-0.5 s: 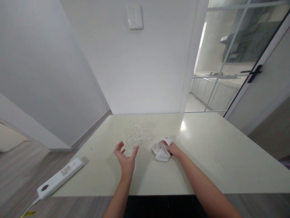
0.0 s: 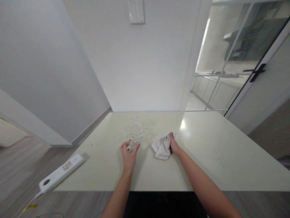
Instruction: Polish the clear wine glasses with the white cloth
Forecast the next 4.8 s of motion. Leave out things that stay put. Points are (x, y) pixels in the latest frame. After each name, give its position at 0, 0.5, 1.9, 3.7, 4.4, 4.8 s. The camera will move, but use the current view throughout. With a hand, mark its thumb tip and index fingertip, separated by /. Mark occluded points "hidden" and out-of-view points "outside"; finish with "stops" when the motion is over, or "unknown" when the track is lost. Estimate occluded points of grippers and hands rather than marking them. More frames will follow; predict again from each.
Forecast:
white cloth: (162, 147) (162, 147) (174, 135) hidden (171, 144) (169, 146)
clear wine glass: (131, 144) (127, 143) (162, 140) (163, 144) (163, 145) (160, 142)
left hand: (139, 144)/(132, 142) (133, 146)/(130, 145) (167, 143)/(167, 143) (162, 140)/(162, 137) (163, 142)/(163, 139) (153, 135)/(157, 140)
right hand: (170, 132)/(160, 140) (170, 133)/(160, 141) (182, 132)/(168, 134) unknown

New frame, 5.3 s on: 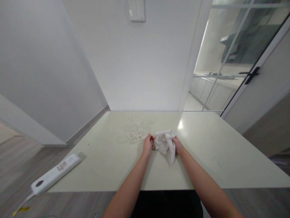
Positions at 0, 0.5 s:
right hand: (168, 137)/(166, 135) (164, 142)/(161, 142)

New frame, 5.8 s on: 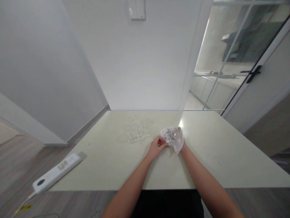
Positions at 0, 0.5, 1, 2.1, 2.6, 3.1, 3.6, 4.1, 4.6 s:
white cloth: (174, 138) (171, 140) (173, 138) (169, 149) (168, 149) (168, 148) (166, 146) (166, 144) (168, 144)
clear wine glass: (171, 137) (167, 135) (163, 133) (160, 139) (159, 138) (160, 138) stops
left hand: (168, 144)/(164, 144) (168, 142)/(163, 143) (160, 136)/(158, 138) (163, 138)/(158, 133) (162, 137)/(157, 133) (161, 136)/(157, 133) (153, 132)/(154, 133) (157, 135)/(153, 128) (167, 145)/(157, 129)
right hand: (176, 128)/(166, 133) (167, 137)/(162, 140) (167, 136)/(164, 137) (164, 149)/(161, 145) (164, 149)/(160, 144) (164, 146)/(161, 144) (166, 137)/(163, 139) (163, 141)/(162, 138) (160, 144)/(156, 142)

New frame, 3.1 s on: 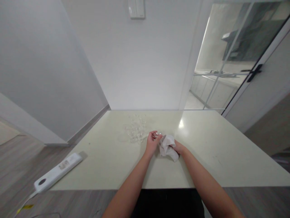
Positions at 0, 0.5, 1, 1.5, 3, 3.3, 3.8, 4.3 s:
white cloth: (168, 147) (166, 145) (166, 143) (168, 143) hidden (171, 139) (190, 127) (187, 124)
clear wine glass: (160, 137) (162, 139) (161, 138) (162, 139) (161, 133) (166, 137) (192, 127) (187, 125)
left hand: (161, 135)/(157, 132) (153, 131)/(154, 133) (157, 135)/(153, 127) (167, 144)/(158, 129) (162, 139)/(156, 130) (166, 143)/(164, 131) (170, 148)/(170, 143) (170, 150)/(170, 145)
right hand: (164, 145)/(162, 143) (166, 136)/(163, 139) (163, 141)/(162, 137) (160, 143)/(157, 142) unknown

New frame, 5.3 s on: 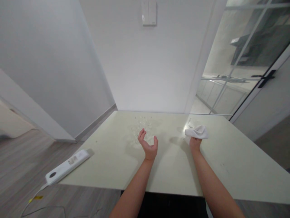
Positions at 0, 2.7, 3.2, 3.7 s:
clear wine glass: (148, 135) (151, 136) (156, 137) (156, 137)
left hand: (154, 137)/(146, 132) (160, 137)/(146, 128) (163, 139)/(151, 130) (163, 139)/(153, 130)

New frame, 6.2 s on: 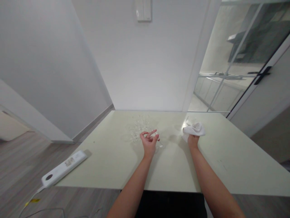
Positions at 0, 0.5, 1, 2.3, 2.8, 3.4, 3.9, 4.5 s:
clear wine glass: (155, 140) (155, 136) (169, 143) (169, 142) stops
left hand: (157, 134)/(148, 135) (160, 135)/(152, 130) (172, 151)/(172, 140) (168, 144)/(165, 142) (162, 137)/(160, 139) (161, 135)/(162, 140) (163, 137)/(161, 135) (165, 140)/(164, 138)

